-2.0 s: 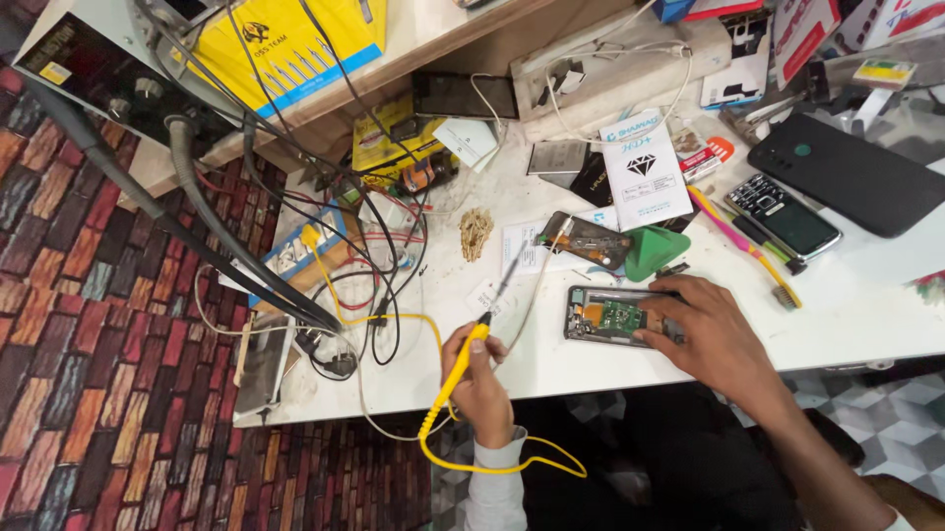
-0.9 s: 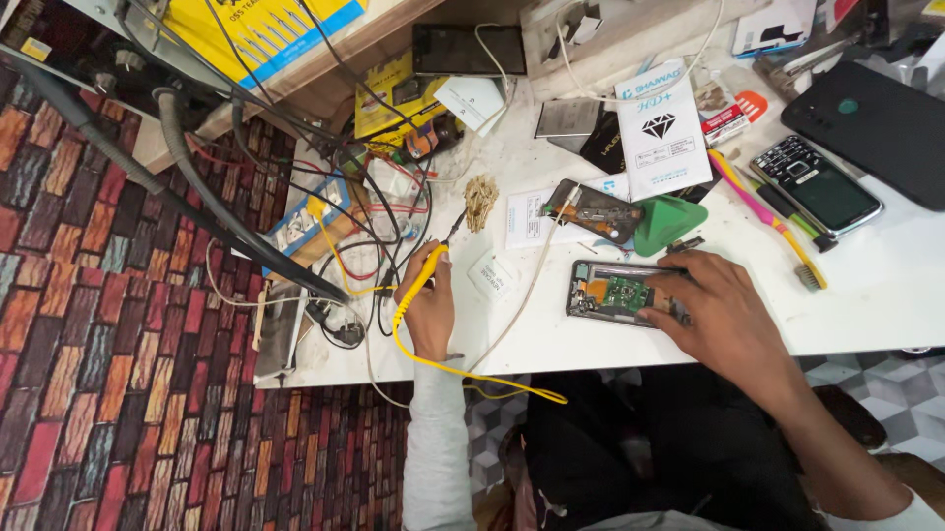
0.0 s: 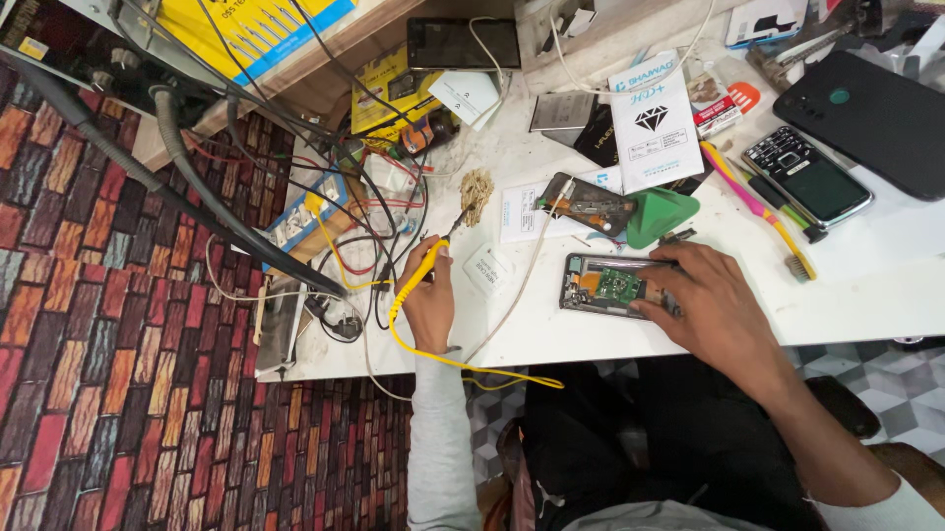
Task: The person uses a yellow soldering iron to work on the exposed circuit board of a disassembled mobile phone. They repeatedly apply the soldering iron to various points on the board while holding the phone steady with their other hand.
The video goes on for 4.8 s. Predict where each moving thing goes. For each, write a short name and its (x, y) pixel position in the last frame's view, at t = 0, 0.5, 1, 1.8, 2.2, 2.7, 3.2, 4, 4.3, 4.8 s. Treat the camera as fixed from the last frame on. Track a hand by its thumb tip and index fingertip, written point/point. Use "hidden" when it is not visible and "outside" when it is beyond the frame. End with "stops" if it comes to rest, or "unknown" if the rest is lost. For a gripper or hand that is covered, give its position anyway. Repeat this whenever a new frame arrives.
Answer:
yellow soldering iron: (436, 252) (474, 350) (523, 366) (543, 396) (546, 390) (554, 388) (568, 395) (546, 401) (523, 402) (534, 389)
left hand: (442, 251)/(438, 240) (477, 351)/(472, 333) (533, 369)/(517, 349) (551, 396)/(539, 377) (556, 394)/(537, 379) (562, 397)/(542, 380) (569, 411)/(571, 397) (554, 412)/(526, 387) (528, 408)/(512, 385) (540, 401)/(527, 379)

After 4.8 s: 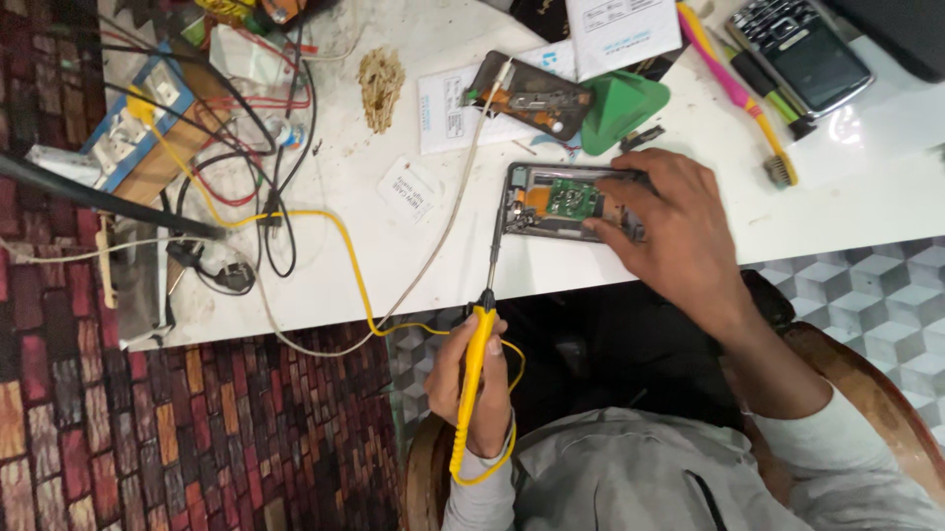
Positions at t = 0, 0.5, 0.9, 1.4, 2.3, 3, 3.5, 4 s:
yellow soldering iron: (481, 324) (500, 337) (500, 322) (478, 310) (476, 299) stops
left hand: (489, 336)/(471, 315) (506, 342)/(495, 325) (500, 327)/(489, 311) (478, 314)/(470, 301) (475, 302)/(467, 286) (474, 308)/(466, 290) (475, 310)/(468, 287) (475, 306)/(474, 283)

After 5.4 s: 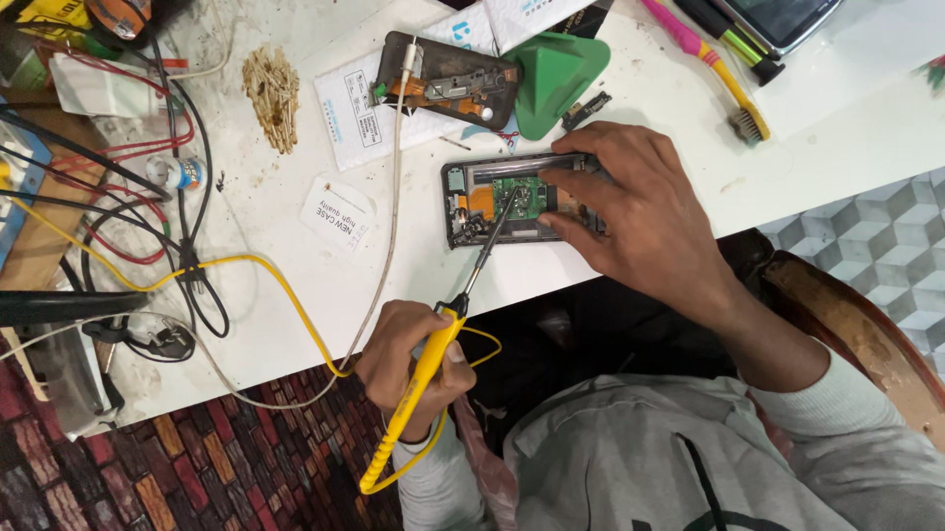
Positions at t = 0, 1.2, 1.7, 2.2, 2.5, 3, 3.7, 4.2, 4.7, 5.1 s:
yellow soldering iron: (446, 329) (443, 331) (442, 329) (450, 335) (460, 334) (468, 337) (489, 334) stops
left hand: (444, 334)/(437, 312) (440, 332)/(431, 314) (440, 328)/(431, 310) (448, 339)/(438, 318) (459, 336)/(450, 316) (464, 343)/(463, 323) (486, 333)/(485, 312) (487, 336)/(489, 316) stops

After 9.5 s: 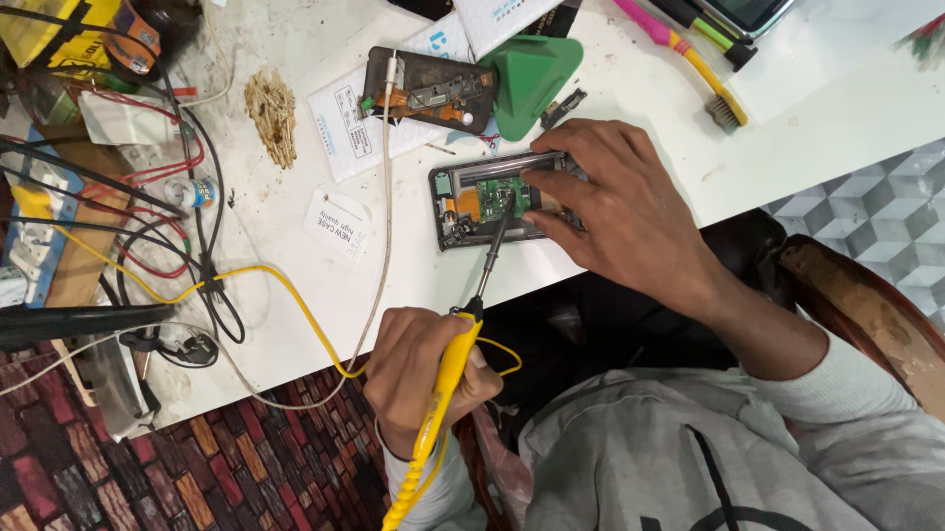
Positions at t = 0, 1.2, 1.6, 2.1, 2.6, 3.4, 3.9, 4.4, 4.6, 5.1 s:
yellow soldering iron: (465, 333) (467, 338) (466, 338) (427, 349) (435, 340) (443, 335) (447, 333) stops
left hand: (459, 336)/(457, 314) (464, 337)/(461, 316) (463, 336)/(459, 316) (428, 346)/(414, 331) (440, 340)/(421, 327) (449, 334)/(433, 319) (452, 332)/(437, 319) (454, 333)/(439, 319) (456, 333)/(443, 320) (460, 329)/(449, 317)

